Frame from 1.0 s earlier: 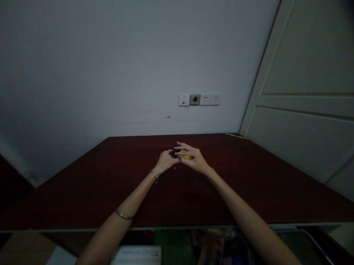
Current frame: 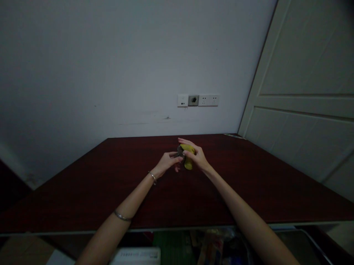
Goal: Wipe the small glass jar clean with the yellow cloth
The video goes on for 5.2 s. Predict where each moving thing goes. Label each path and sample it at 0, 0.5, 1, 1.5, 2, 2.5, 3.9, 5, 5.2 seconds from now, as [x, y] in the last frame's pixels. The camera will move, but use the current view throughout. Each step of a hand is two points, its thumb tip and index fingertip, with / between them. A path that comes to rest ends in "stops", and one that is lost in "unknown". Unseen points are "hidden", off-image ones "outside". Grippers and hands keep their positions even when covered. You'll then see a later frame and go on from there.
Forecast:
left hand: [183, 158]/[182, 159] [176, 153]/[179, 163] [181, 165]/[178, 146] [182, 167]/[180, 150] [183, 167]/[180, 148] [184, 167]/[179, 146] [186, 170]/[181, 148] [183, 165]/[180, 149] [185, 167]/[181, 149]
right hand: [183, 153]/[179, 142] [177, 160]/[182, 138] [182, 148]/[182, 143] [181, 149]/[181, 142] [180, 154]/[175, 147] [180, 154]/[175, 148] [188, 147]/[181, 146] [181, 154]/[176, 150] [187, 146]/[181, 143]

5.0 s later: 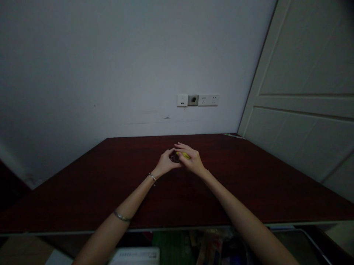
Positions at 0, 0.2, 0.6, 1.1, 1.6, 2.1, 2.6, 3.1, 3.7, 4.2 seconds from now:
left hand: [182, 165]/[179, 149] [184, 167]/[180, 149] [183, 163]/[182, 151] [184, 164]/[183, 153] [182, 158]/[182, 155] [183, 160]/[182, 156] [184, 163]/[182, 156] [186, 166]/[183, 152] [185, 166]/[182, 152] [179, 155]/[181, 156]
right hand: [180, 154]/[175, 150] [186, 146]/[180, 143] [184, 150]/[179, 144] [183, 151]/[177, 147] [180, 154]/[174, 150] [180, 155]/[174, 152] [180, 156]/[174, 154] [186, 147]/[180, 145] [186, 145]/[180, 143] [176, 164]/[179, 139]

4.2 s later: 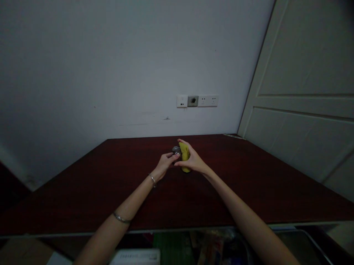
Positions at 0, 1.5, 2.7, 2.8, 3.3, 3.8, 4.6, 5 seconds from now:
small glass jar: [176, 152] [177, 158] [178, 157] [177, 156] [177, 155] [179, 157] [178, 161] [180, 160]
left hand: [179, 155]/[180, 156] [184, 170]/[179, 151] [186, 170]/[180, 149] [185, 168]/[179, 149] [186, 167]/[178, 149] [185, 169]/[178, 149] [186, 172]/[181, 153] [187, 172]/[181, 152]
right hand: [176, 165]/[179, 139] [179, 150]/[178, 143] [182, 147]/[178, 144] [181, 148]/[177, 145] [182, 147]/[178, 144] [184, 146]/[183, 143] [179, 154]/[176, 153] [181, 150]/[179, 150]

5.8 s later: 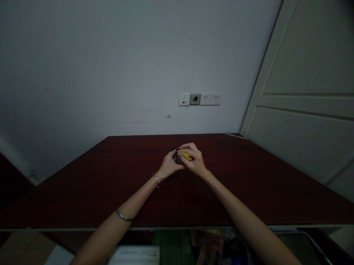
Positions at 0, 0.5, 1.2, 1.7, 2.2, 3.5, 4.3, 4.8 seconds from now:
left hand: [186, 166]/[182, 152] [186, 165]/[182, 151] [186, 163]/[181, 149] [185, 160]/[181, 149] [185, 159]/[181, 149] [183, 163]/[180, 153] [186, 166]/[181, 153] [187, 166]/[182, 153]

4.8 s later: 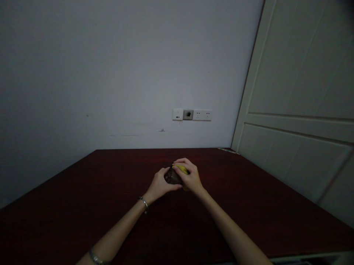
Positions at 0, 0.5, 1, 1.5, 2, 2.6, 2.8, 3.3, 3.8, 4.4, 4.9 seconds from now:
small glass jar: [172, 175] [173, 175] [170, 168] [171, 168] [171, 172] [170, 174] stops
left hand: [179, 186]/[175, 170] [181, 186]/[176, 169] [173, 172]/[174, 173] [173, 173]/[176, 175] [176, 184]/[174, 166] [178, 187]/[171, 163] [179, 188]/[171, 164] [178, 184]/[170, 165] [179, 185]/[172, 167] stops
right hand: [175, 168]/[172, 167] [177, 165]/[174, 164] [171, 182]/[175, 156] [171, 176]/[177, 155] [171, 171]/[175, 159] [174, 169]/[171, 165] [176, 166]/[172, 163] [174, 169]/[170, 166] [174, 169]/[171, 165] [176, 165]/[173, 162] [176, 165]/[172, 162]

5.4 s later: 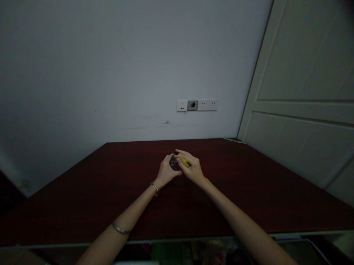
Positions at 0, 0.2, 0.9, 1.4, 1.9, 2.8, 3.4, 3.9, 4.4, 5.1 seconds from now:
left hand: [183, 170]/[177, 158] [186, 174]/[179, 157] [186, 176]/[180, 156] [185, 174]/[178, 155] [184, 173]/[178, 156] [186, 174]/[178, 157] [184, 167]/[180, 157] [184, 168]/[178, 157] [184, 168]/[177, 155] [183, 171]/[173, 149]
right hand: [179, 160]/[175, 156] [181, 156]/[178, 153] [182, 155]/[178, 153] [180, 160]/[175, 158] [178, 162]/[174, 159] [181, 157]/[177, 156] [181, 156]/[177, 153] [181, 156]/[177, 153] [181, 160]/[179, 147] [178, 160]/[179, 150]

